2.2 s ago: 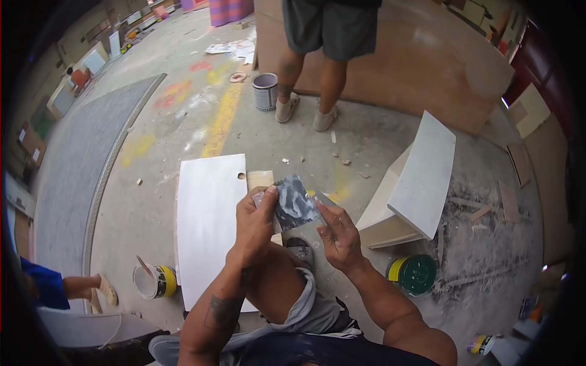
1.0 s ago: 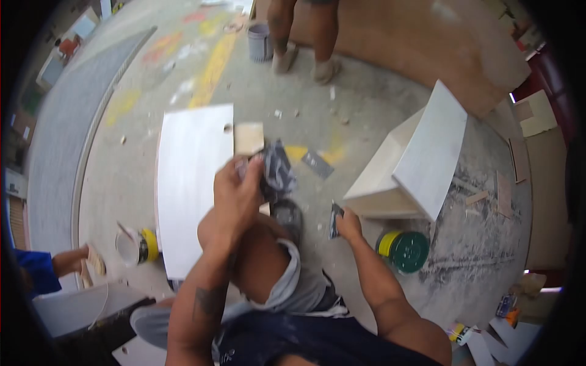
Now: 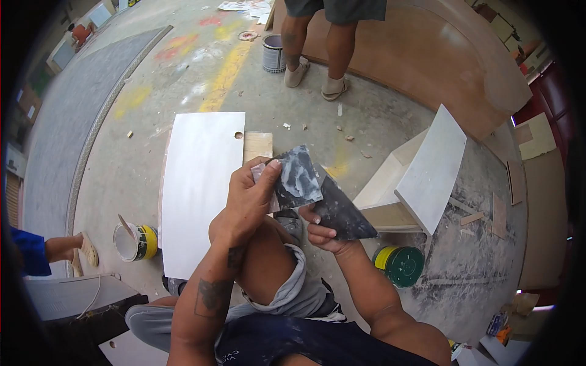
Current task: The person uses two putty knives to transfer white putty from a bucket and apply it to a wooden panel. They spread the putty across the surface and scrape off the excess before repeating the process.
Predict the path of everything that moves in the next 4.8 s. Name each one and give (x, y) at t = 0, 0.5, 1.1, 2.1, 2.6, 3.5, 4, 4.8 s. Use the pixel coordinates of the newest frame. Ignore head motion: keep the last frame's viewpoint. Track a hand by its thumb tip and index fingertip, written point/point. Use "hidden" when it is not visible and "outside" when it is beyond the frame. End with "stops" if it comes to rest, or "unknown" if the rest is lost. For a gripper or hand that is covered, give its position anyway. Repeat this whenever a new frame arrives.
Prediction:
putty-smeared metal putty knife with short handle: (294, 178) (306, 190) (331, 226) (295, 174) (289, 180) (293, 183) (287, 192) (296, 187)
wide dark scraper blade: (340, 212) (336, 218) (316, 188) (328, 186) (322, 191) (329, 188) (318, 192) (328, 187)
left hand: (278, 161)/(285, 171) (297, 175)/(297, 183) (326, 216)/(318, 218) (277, 159)/(287, 168) (282, 173)/(289, 178) (286, 173)/(293, 178) (284, 185)/(286, 187) (291, 178)/(295, 185)
right hand: (331, 193)/(312, 203) (327, 194)/(307, 194) (301, 203)/(292, 197) (318, 190)/(325, 164) (311, 195)/(310, 173) (318, 196)/(312, 188) (307, 204)/(300, 199) (317, 194)/(311, 185)

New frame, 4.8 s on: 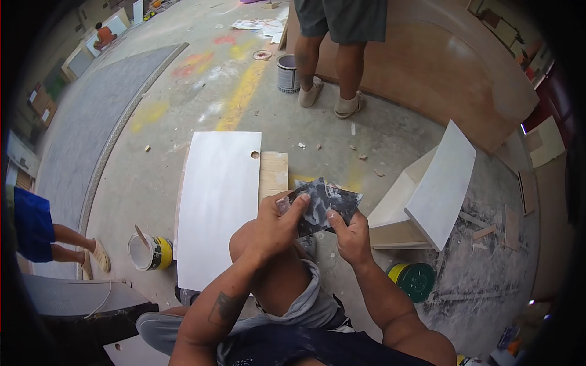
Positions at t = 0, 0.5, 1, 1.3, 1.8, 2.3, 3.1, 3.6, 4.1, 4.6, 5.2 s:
putty-smeared metal putty knife with short handle: (310, 206) (308, 214) (309, 206) (315, 205) (316, 208) (318, 204) (308, 191) (321, 208) (319, 199) (315, 203) (314, 213)
wide dark scraper blade: (341, 206) (330, 217) (334, 210) (337, 219) (332, 229) (336, 230) (363, 190) (352, 222) (340, 214) (334, 222) (329, 238)
left hand: (307, 197)/(310, 203) (304, 206)/(304, 210) (306, 195)/(312, 204) (309, 197)/(315, 203) (315, 204)/(316, 209) (315, 196)/(320, 202) (299, 181)/(309, 189) (314, 199)/(320, 204) (311, 192)/(312, 196) (309, 196)/(313, 202) (311, 205)/(310, 210)
right hand: (331, 212)/(325, 203) (323, 222)/(317, 216) (334, 213)/(334, 194) (340, 216)/(344, 197) (336, 219)/(338, 195) (344, 218)/(346, 196) (373, 199)/(383, 184) (365, 208)/(358, 184) (343, 208)/(341, 188) (337, 212)/(337, 191) (334, 222)/(335, 196)

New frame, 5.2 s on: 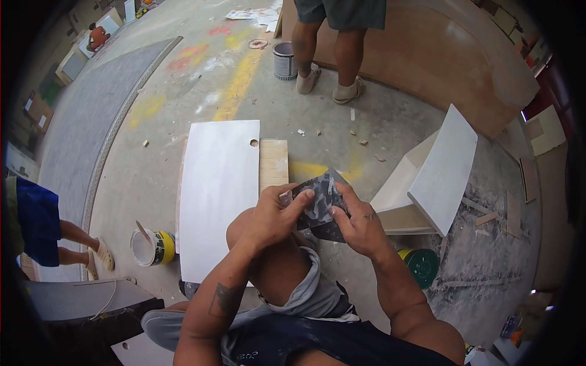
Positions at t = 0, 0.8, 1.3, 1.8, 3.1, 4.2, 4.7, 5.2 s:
putty-smeared metal putty knife with short handle: (314, 199) (313, 195) (314, 203) (323, 201) (315, 184) (347, 191) (321, 179) (296, 180)
wide dark scraper blade: (331, 224) (336, 217) (331, 229) (356, 208) (359, 214) (363, 212) (373, 192) (330, 213)
left hand: (310, 191)/(309, 196) (313, 185)/(316, 190) (312, 194)/(310, 199) (318, 187)/(321, 190) (310, 184)/(312, 185) (347, 197)/(342, 193) (301, 163)/(316, 176) (270, 166)/(304, 158)
right hand: (335, 208)/(335, 181) (338, 204)/(339, 182) (329, 212)/(324, 195) (358, 199)/(347, 187) (375, 193)/(370, 197) (375, 205)/(376, 192) (380, 195)/(382, 182) (326, 212)/(319, 198)

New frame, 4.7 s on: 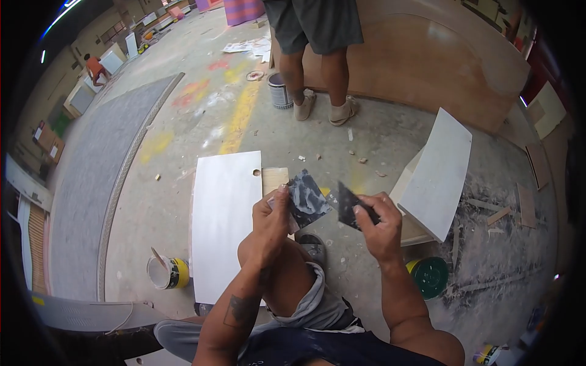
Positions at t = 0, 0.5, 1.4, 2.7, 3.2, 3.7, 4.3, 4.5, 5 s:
putty-smeared metal putty knife with short handle: (304, 200) (280, 203) (257, 206) (286, 207) (234, 207) (125, 321) (152, 365) (154, 361) (149, 346)
wide dark scraper blade: (353, 207) (311, 229) (265, 219) (338, 213) (336, 184) outside outside outside (142, 347)
left hand: (284, 188)/(300, 199) (254, 193)/(286, 183) (230, 208)/(262, 188) (275, 203)/(287, 209) (219, 201)/(234, 203) (115, 324)/(120, 317) outside outside/(150, 363) (143, 354)/(142, 345)
right hand: (360, 209)/(360, 197) (309, 229)/(299, 217) (276, 236)/(266, 214) (341, 220)/(337, 199) (343, 193)/(337, 176) outside outside outside (146, 354)/(142, 353)

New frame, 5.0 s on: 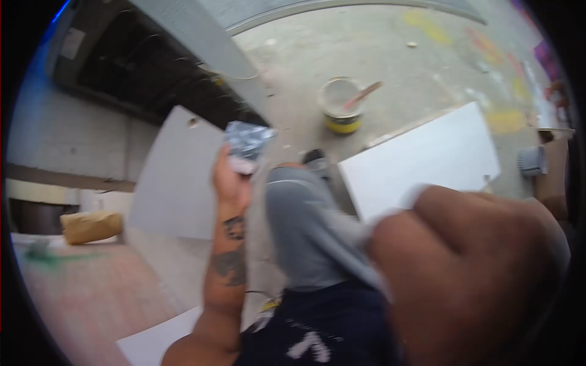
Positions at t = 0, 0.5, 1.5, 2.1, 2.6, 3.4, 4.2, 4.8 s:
putty-smeared metal putty knife with short handle: (246, 144) (247, 155) (264, 159) (250, 157) (242, 158) (277, 161) (311, 138) (313, 136)
wide dark scraper blade: (357, 243) (447, 222) (365, 161) (374, 206) (423, 192) (449, 167) (441, 192) (444, 179)
left hand: (225, 142)/(238, 132) (234, 154)/(242, 152) (251, 155)/(257, 159) (237, 159)/(248, 159) (231, 162)/(245, 158) (276, 166)/(284, 171) (307, 131)/(307, 134) (308, 129)/(309, 133)
right hand: (347, 262)/(338, 251) (451, 222)/(454, 219) (368, 174)/(369, 169) (381, 215)/(379, 205) (424, 203)/(425, 195) (452, 174)/(450, 172) (449, 198)/(443, 196) (457, 235)/(450, 236)

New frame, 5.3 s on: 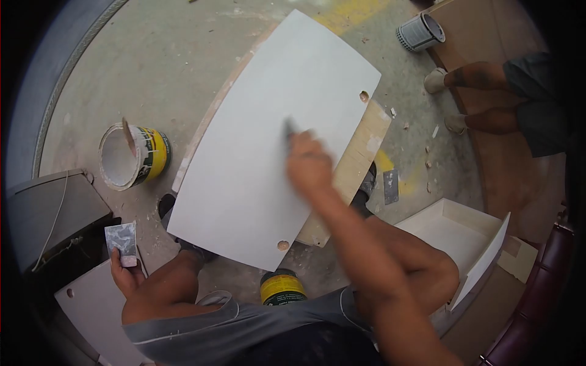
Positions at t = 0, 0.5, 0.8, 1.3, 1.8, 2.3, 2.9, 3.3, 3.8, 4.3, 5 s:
putty-smeared metal putty knife with short handle: (122, 242) (114, 270) (123, 279) (120, 257) (128, 226) (126, 223) (113, 221) (128, 230) (108, 233) (111, 218) (95, 217)
wide dark scraper blade: (290, 135) (317, 226) (328, 214) (323, 217) stops
wooden stirring stick: (129, 137) (129, 137) (129, 137) (129, 137) (129, 137) (129, 137) (129, 137) (129, 137) (129, 137) (101, 146) (110, 147)
left hand: (113, 248)/(118, 244) (112, 278)/(119, 276) (120, 287)/(126, 280) (115, 265)/(118, 263) (120, 232)/(123, 230) (116, 228)/(121, 227) (107, 231)/(111, 227) (122, 239)/(126, 235) (104, 242)/(107, 235) (105, 227)/(109, 222) (90, 227)/(96, 220)
right hand: (296, 151)/(297, 140) (323, 224)/(324, 214) (333, 216)/(338, 210) (293, 195)/(298, 164) (226, 188)/(204, 156) (235, 167)/(220, 131) (212, 126)/(195, 96) (355, 198)/(358, 189) (145, 152)/(151, 124) (99, 140)/(102, 137) (110, 124)/(118, 127)

